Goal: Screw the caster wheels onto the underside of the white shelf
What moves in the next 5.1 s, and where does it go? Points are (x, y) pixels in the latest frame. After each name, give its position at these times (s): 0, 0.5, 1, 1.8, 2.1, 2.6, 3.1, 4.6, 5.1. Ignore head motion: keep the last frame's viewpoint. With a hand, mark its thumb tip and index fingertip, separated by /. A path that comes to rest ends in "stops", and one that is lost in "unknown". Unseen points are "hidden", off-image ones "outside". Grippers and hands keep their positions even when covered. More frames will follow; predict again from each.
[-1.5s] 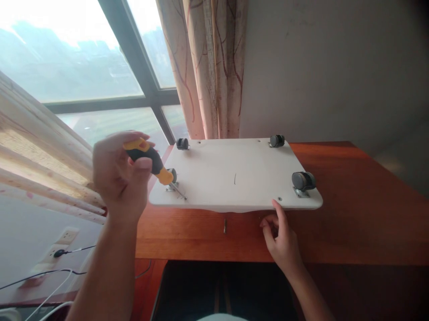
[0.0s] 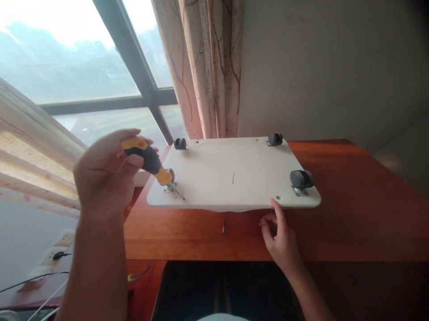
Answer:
yellow and black screwdriver: (154, 166) (151, 165) (127, 155) (161, 115) (165, 112) (174, 108) (180, 105) (183, 107) (185, 105)
metal screw: (223, 226) (223, 226) (224, 225) (197, 140) (193, 140) (188, 138) (193, 138) stops
left hand: (150, 158)/(137, 133) (156, 162)/(135, 129) (135, 151)/(101, 117) (169, 113)/(154, 92) (173, 111)/(159, 91) (180, 106)/(170, 89) (186, 102)/(176, 87) (186, 99)/(181, 87) (189, 99)/(185, 87)
right hand: (264, 222)/(270, 200) (263, 224)/(268, 203) (231, 236)/(223, 239) (199, 138)/(199, 138) (188, 134)/(192, 132) (254, 119)/(253, 123) (298, 160)/(297, 159) stops

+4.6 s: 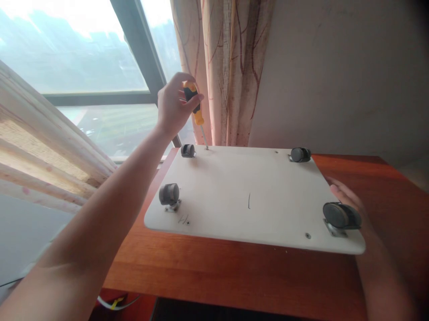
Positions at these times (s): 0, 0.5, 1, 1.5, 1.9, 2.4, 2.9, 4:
left hand: (200, 99)/(195, 84) (204, 100)/(200, 84) (203, 99)/(204, 82) (204, 94)/(203, 84) stops

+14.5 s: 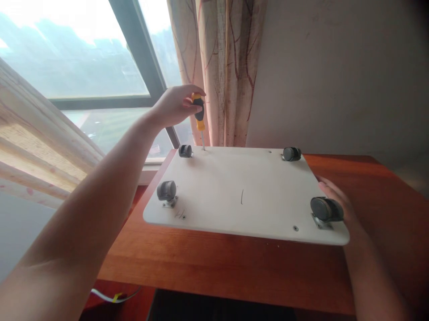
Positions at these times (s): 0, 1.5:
yellow and black screwdriver: (200, 117) (403, 266)
left hand: (202, 110)/(206, 98) outside
right hand: (318, 183)/(312, 177) (400, 280)/(378, 253)

